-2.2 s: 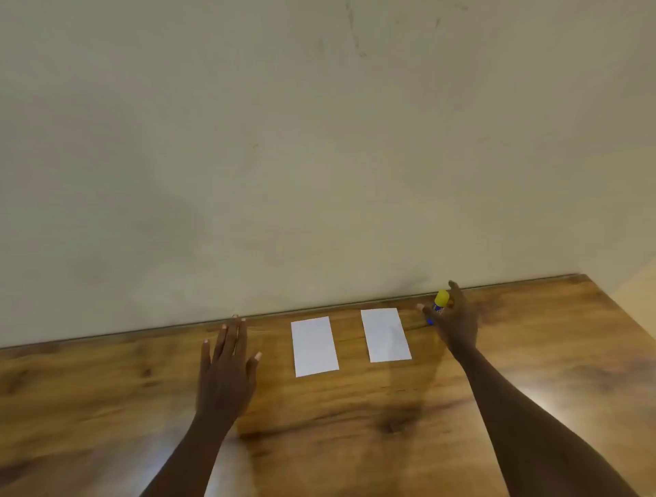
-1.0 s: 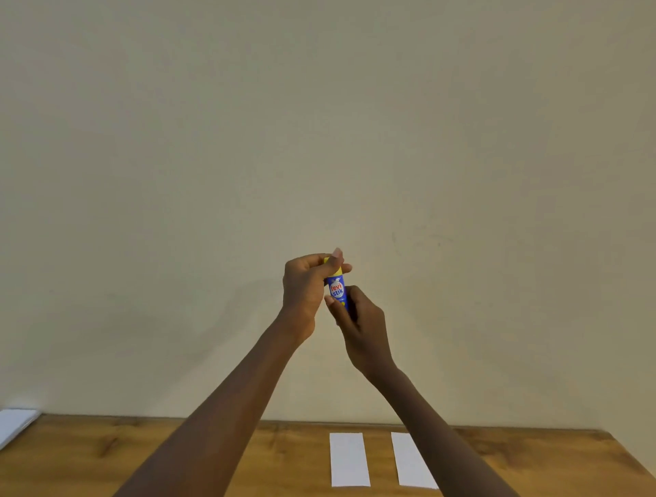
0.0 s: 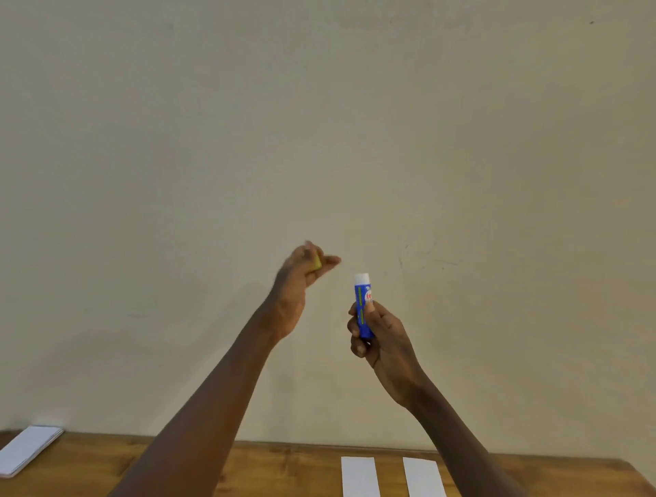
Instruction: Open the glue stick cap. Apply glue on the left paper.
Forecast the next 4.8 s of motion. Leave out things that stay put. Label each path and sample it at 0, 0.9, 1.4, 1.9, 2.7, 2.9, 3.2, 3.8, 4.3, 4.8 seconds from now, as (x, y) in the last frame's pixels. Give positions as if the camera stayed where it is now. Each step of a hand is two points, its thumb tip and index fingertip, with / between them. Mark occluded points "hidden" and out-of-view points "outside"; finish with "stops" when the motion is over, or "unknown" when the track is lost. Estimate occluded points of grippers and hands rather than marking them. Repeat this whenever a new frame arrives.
blue glue stick: (364, 306) (351, 281) (354, 278) (355, 282) (351, 274) (348, 269) (353, 268) (352, 267) (350, 264) (349, 262)
left hand: (320, 247)/(327, 255) (355, 266)/(353, 269) (352, 261)/(353, 264) (350, 263)/(336, 273) (347, 259)/(342, 269) (345, 254)/(338, 267) (348, 254)/(338, 266) (348, 253)/(338, 265) stops
right hand: (365, 301)/(348, 317) (365, 298)/(344, 317) (371, 289)/(344, 315) (368, 289)/(338, 309) (363, 288)/(342, 311) (358, 286)/(344, 299) (367, 289)/(343, 301) (366, 281)/(343, 291) (353, 287)/(345, 294) (353, 287)/(348, 297)

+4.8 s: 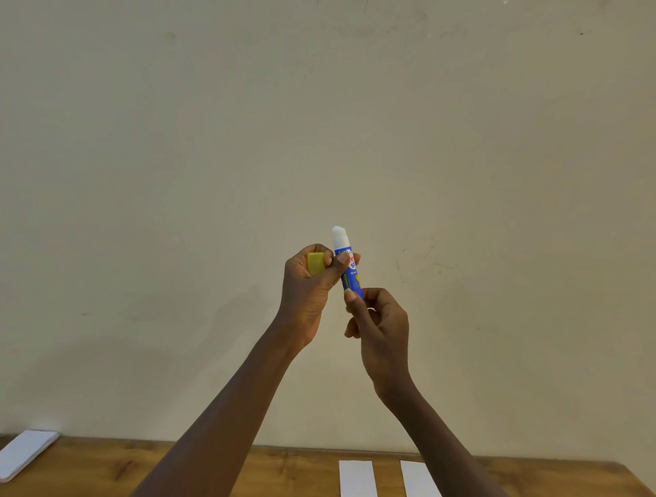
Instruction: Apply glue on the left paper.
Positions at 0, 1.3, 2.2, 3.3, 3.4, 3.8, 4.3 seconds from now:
blue glue stick: (347, 264) (348, 270) (371, 389) (367, 479) (364, 491) outside (336, 485)
yellow glue stick cap: (316, 263) (318, 268) (326, 394) outside outside outside outside
small white paper: (358, 481) (358, 481) (358, 481) (350, 486) outside outside outside
left hand: (345, 254)/(333, 265) (348, 261)/(339, 271) (348, 387)/(343, 395) outside/(312, 496) outside/(306, 495) outside outside/(269, 494)
right hand: (351, 289)/(346, 299) (352, 294)/(336, 307) (359, 407)/(351, 393) outside/(356, 490) outside outside (329, 488)/(330, 470)

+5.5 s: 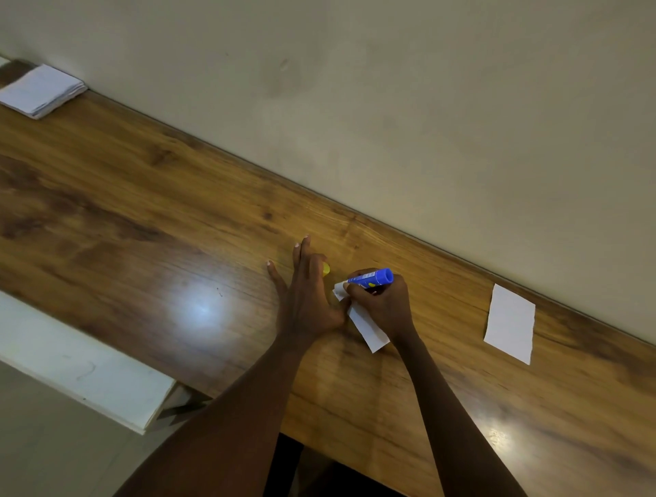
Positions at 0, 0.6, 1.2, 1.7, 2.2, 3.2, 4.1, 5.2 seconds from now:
blue glue stick: (365, 281) (396, 273) (407, 315) (419, 335) (418, 276) (383, 288) (441, 306) (438, 287)
small white paper: (366, 320) (371, 312) (368, 310) (368, 309) (378, 300) (371, 302) (379, 302) (383, 290)
right hand: (349, 283)/(352, 278) (378, 273)/(386, 268) (385, 314)/(406, 299) (383, 319)/(428, 317) (395, 286)/(407, 262) (369, 283)/(373, 283) (423, 290)/(437, 282) (400, 298)/(428, 271)

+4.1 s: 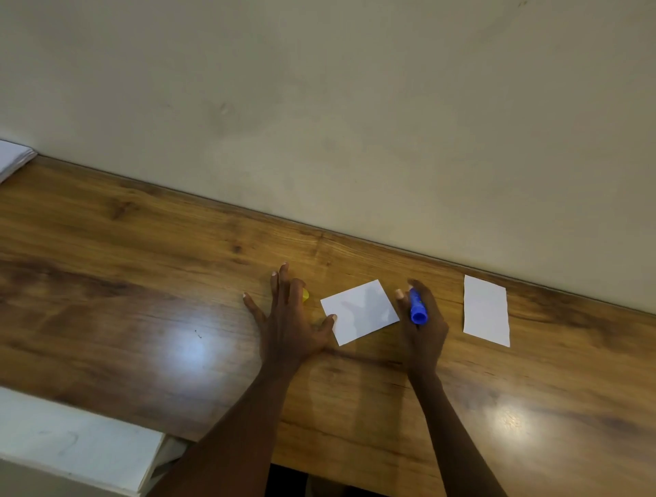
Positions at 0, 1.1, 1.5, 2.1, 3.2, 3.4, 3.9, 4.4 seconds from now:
blue glue stick: (416, 306) (409, 289) (380, 294) (351, 295) (383, 325) (411, 331) (423, 324) (394, 297)
small white paper: (360, 313) (360, 301) (355, 321) (354, 328) (353, 313) (358, 319) (375, 304) (354, 313)
right hand: (397, 295)/(409, 284) (376, 306)/(397, 276) (352, 300)/(363, 286) (335, 298)/(335, 299) (357, 321)/(379, 309) (364, 317)/(405, 310) (385, 313)/(421, 302) (369, 302)/(385, 285)

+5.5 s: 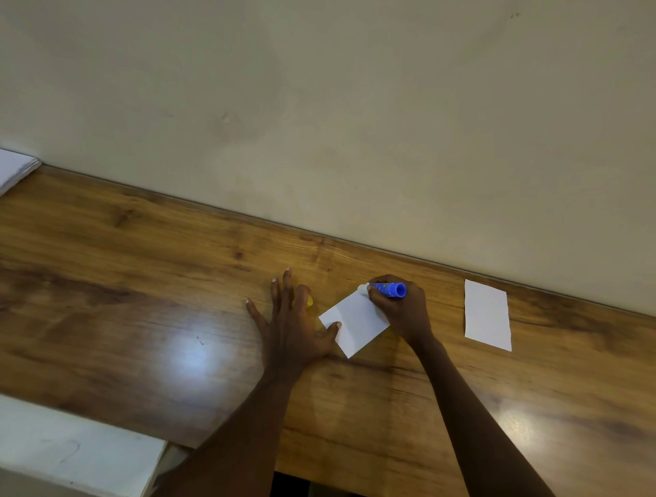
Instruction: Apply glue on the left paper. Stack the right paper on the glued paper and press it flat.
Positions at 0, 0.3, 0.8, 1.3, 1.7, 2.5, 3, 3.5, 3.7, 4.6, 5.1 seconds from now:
blue glue stick: (384, 290) (397, 287) (396, 323) (417, 317) (420, 316) (397, 299) (403, 299) (436, 296) (481, 331) (586, 385) (587, 384)
yellow glue stick cap: (310, 300) (310, 301) (309, 301) (309, 301) (309, 301) (309, 301) (308, 301) (307, 300) (306, 300) (518, 384) (518, 384)
small white paper: (357, 321) (358, 320) (357, 319) (357, 319) (361, 318) (372, 332) (367, 330) stops
left hand: (336, 324)/(305, 288) (335, 323)/(306, 291) (335, 324)/(306, 290) (334, 324)/(306, 292) (338, 319)/(308, 293) (334, 311)/(307, 292) (336, 311)/(306, 293) (331, 307)/(306, 290) (316, 303)/(306, 292) (527, 395)/(513, 360) (470, 314)/(461, 289)
right hand: (368, 288)/(369, 285) (382, 283)/(385, 275) (372, 318)/(394, 303) (394, 304)/(422, 300) (400, 308)/(421, 297) (382, 300)/(387, 284) (386, 295)/(396, 281) (405, 291)/(423, 276) (481, 312)/(483, 301) (563, 398)/(593, 367) (502, 317)/(517, 301)

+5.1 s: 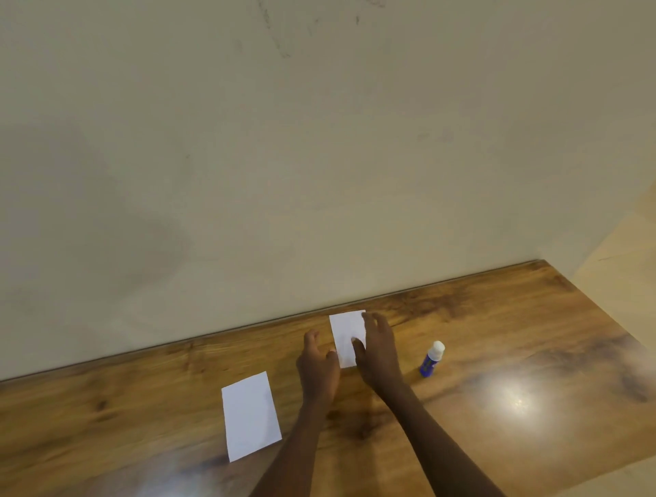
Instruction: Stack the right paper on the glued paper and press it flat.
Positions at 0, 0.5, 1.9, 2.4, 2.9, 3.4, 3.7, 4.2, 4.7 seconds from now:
small white paper: (350, 337) (356, 336) (254, 405) (253, 407) (254, 408) (250, 409) (247, 410) (252, 410) (253, 409)
left hand: (330, 347)/(317, 328) (332, 355)/(322, 336) (209, 429)/(209, 393) (220, 425)/(210, 392) (222, 426)/(218, 393) stops
right hand: (354, 336)/(363, 315) (355, 333)/(365, 329) (259, 392)/(267, 389) (255, 394)/(269, 381) (256, 394)/(271, 382) (256, 402)/(256, 378) (230, 418)/(227, 381) (263, 418)/(271, 385) outside/(238, 473)

